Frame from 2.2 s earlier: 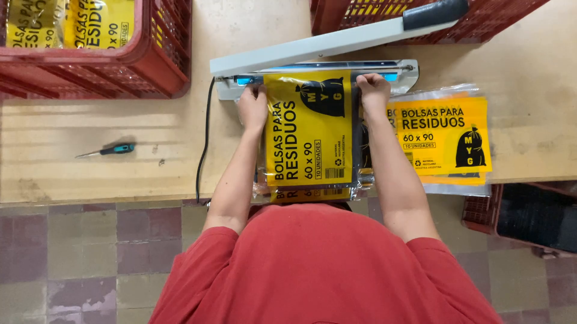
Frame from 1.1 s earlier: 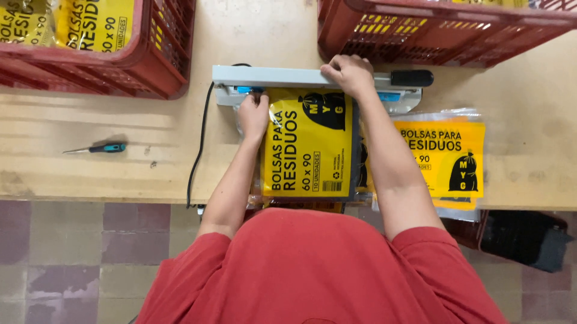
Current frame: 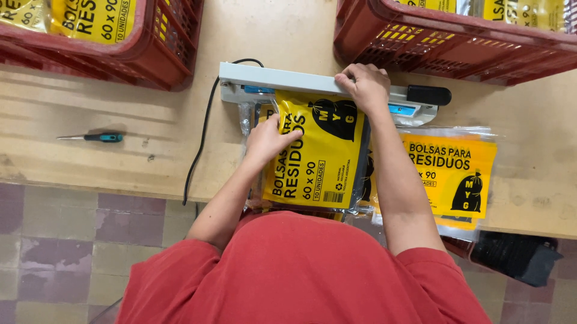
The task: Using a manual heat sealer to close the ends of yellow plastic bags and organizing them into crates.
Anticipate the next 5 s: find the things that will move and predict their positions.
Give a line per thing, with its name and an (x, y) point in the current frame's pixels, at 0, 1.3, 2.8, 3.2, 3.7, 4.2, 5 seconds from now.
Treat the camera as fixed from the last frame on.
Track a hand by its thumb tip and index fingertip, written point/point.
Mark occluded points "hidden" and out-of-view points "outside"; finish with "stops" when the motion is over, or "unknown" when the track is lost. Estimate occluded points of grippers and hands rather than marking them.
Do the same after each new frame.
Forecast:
grey heat sealer lever with black grip: (335, 85) (368, 76) (368, 76) (368, 76) (368, 76) (368, 76) (353, 80)
yellow 60x90 bag pack: (317, 149) (301, 151) (88, 28) stops
yellow 60x90 bag pack: hidden (286, 232) (286, 232) (304, 181) (310, 173) (318, 164) (320, 152)
left hand: (305, 132)/(285, 126) (254, 135)/(246, 124) (150, 218)/(143, 215) (261, 159)/(255, 152) (278, 135)/(268, 136) (275, 121)/(274, 125) (271, 104)/(273, 116)
right hand: (334, 73)/(343, 79) (336, 149)/(346, 135) outside (357, 140)/(360, 137) (359, 129)/(361, 127) (372, 120)/(372, 120) (337, 61)/(353, 67)

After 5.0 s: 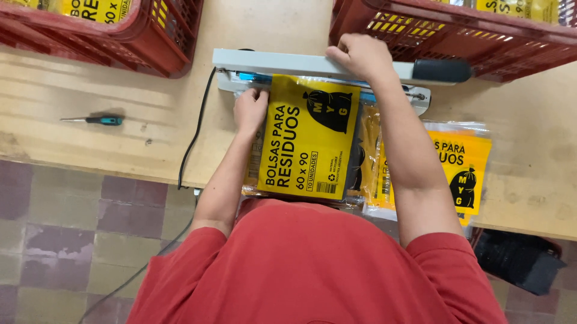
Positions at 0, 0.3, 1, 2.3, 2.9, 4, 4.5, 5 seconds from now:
grey heat sealer lever with black grip: (343, 67) (328, 74) (326, 74) (349, 66) stops
yellow 60x90 bag pack: (309, 138) (310, 140) (311, 142) (311, 142) (294, 147) hidden outside outside
left hand: (264, 90)/(266, 103) (263, 88)/(262, 105) (278, 94)/(270, 101) (279, 127)/(275, 124) (225, 118)/(225, 116) (118, 220)/(102, 212) (243, 148)/(237, 151) (445, 11)/(418, 14)
right hand: (328, 48)/(343, 55) (325, 62)/(337, 64) (328, 62)/(337, 66) (340, 128)/(360, 111) (316, 134)/(316, 127) unknown

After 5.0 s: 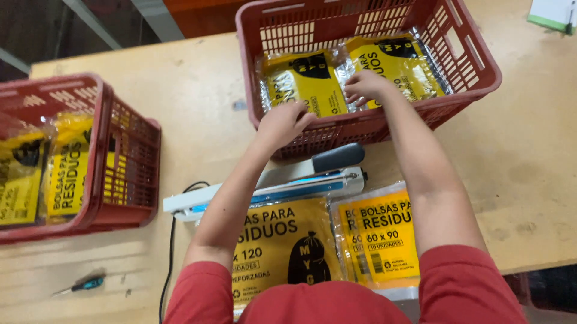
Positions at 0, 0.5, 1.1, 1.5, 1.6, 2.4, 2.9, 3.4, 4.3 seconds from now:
yellow 60x90 bag pack: (305, 86) (302, 88) (297, 78) outside outside (258, 263) (261, 259) (268, 242) (269, 239)
left hand: (316, 117)/(302, 121) (320, 112)/(301, 124) (318, 109)/(299, 124) (302, 96)/(288, 82) (288, 97)/(270, 70) (230, 254)/(221, 241) (222, 213)/(225, 215) (219, 204)/(226, 205) (218, 201)/(223, 209)
right hand: (342, 89)/(345, 84) (319, 84)/(333, 74) (309, 79)/(318, 66) (327, 21)/outside (343, 28)/outside (288, 255)/(306, 228) (302, 201)/(303, 202) (315, 181)/(315, 180) (262, 170)/(270, 168)

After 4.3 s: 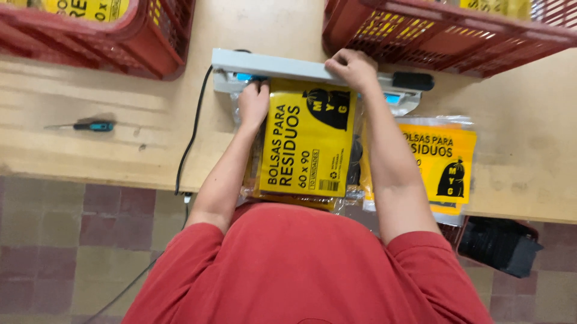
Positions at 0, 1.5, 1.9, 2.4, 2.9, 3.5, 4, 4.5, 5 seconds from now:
grey heat sealer lever with black grip: (323, 72) (319, 72) (323, 71) (358, 68) stops
yellow 60x90 bag pack: (308, 139) (303, 144) (306, 142) (312, 141) (317, 162) (328, 177) (327, 177) (304, 167) (325, 89)
left hand: (264, 83)/(265, 96) (279, 97)/(273, 100) (284, 101)/(271, 100) (283, 111)/(283, 110) (294, 115)/(283, 80) (306, 138)/(306, 137) (310, 165)/(296, 161) (283, 138)/(243, 140) (254, 127)/(242, 110)
right hand: (326, 63)/(331, 65) (321, 62)/(329, 67) (322, 61)/(329, 66) (372, 83)/(377, 75) (356, 116)/(359, 114) (375, 156)/(372, 155) (348, 172)/(363, 144) (330, 169)/(325, 155) (351, 123)/(366, 103)

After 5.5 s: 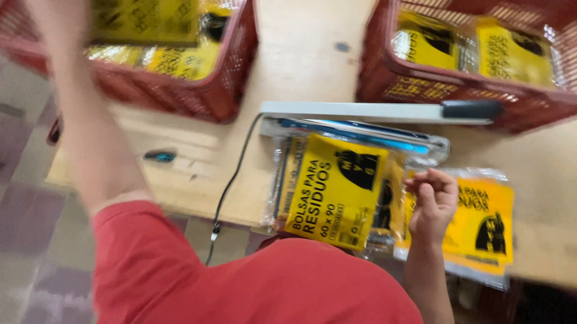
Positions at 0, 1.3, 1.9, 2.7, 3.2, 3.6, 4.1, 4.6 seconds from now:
grey heat sealer lever with black grip: (380, 112) (380, 112) (380, 112) (380, 112) (371, 113) (349, 124) stops
yellow 60x90 bag pack: (144, 20) hidden hidden hidden hidden hidden (193, 47) (193, 47)
yellow 60x90 bag pack: (335, 191) (336, 189) (339, 187) (341, 180) (341, 178) (337, 182) stops
left hand: outside (302, 142)/(298, 148) (303, 141)/(300, 146) (303, 134)/(301, 136) (301, 130)/(302, 140) (305, 132)/(302, 137) (317, 148)/(304, 146) (317, 149)/(306, 145)
right hand: (423, 184)/(432, 172) (388, 145)/(384, 144) (392, 145)/(394, 146) (395, 142)/(395, 138) (359, 104)/(370, 110) (354, 117)/(356, 117) stops

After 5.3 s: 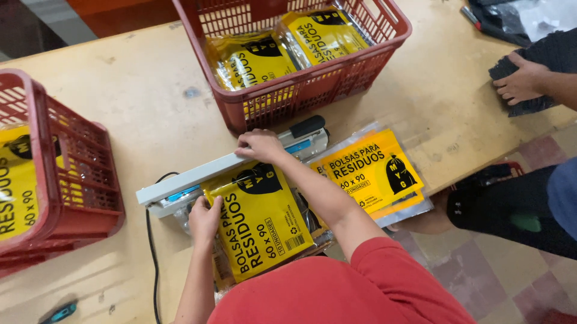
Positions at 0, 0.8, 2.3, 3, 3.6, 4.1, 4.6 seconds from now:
grey heat sealer lever with black grip: (233, 160) (245, 144) (245, 144) (245, 144) (245, 144) (245, 144) hidden
yellow 60x90 bag pack: (259, 219) (249, 251) hidden hidden hidden hidden hidden
yellow 60x90 bag pack: (252, 61) (252, 61) (252, 61) (252, 61) (241, 65) outside hidden
left hand: (224, 197)/(218, 203) (221, 259)/(201, 250) unknown
right hand: (234, 150)/(242, 148) (210, 272)/(247, 248) (325, 214)/(333, 196) (368, 119)/(364, 131) (390, 150)/(386, 161) (395, 139)/(392, 150) (339, 129)/(360, 91)

